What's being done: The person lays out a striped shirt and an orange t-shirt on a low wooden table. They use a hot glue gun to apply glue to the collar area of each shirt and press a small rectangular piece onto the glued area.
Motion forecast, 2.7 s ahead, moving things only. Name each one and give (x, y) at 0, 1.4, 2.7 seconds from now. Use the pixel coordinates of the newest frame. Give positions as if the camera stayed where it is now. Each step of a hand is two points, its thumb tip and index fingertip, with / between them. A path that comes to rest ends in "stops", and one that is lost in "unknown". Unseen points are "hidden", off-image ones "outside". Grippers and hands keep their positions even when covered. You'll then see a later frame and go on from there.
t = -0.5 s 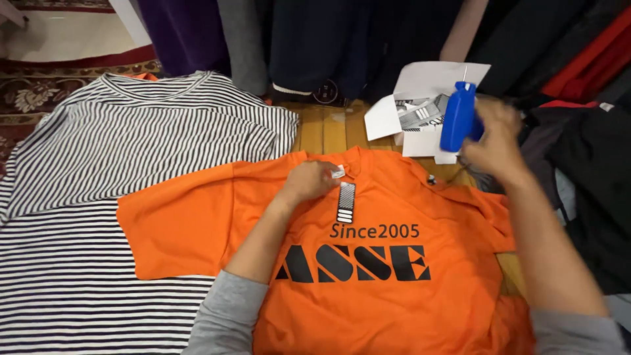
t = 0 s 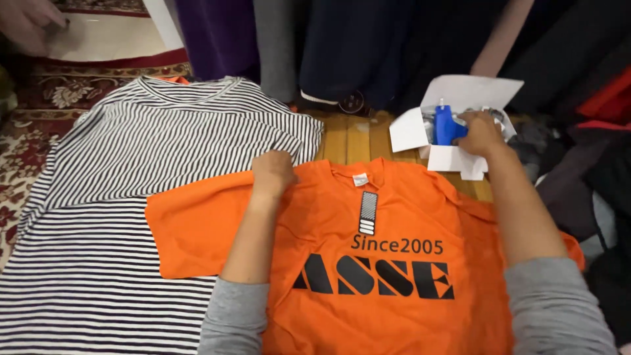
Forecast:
orange printed t-shirt: (375, 266) (372, 272) (372, 290)
blue glue gun: (448, 126) (455, 145) (455, 145)
left hand: (296, 177)/(285, 169) (254, 279)/(236, 284) (235, 324)/(240, 320)
right hand: (456, 141)/(461, 115) (512, 287)/(526, 299) (542, 341)/(535, 329)

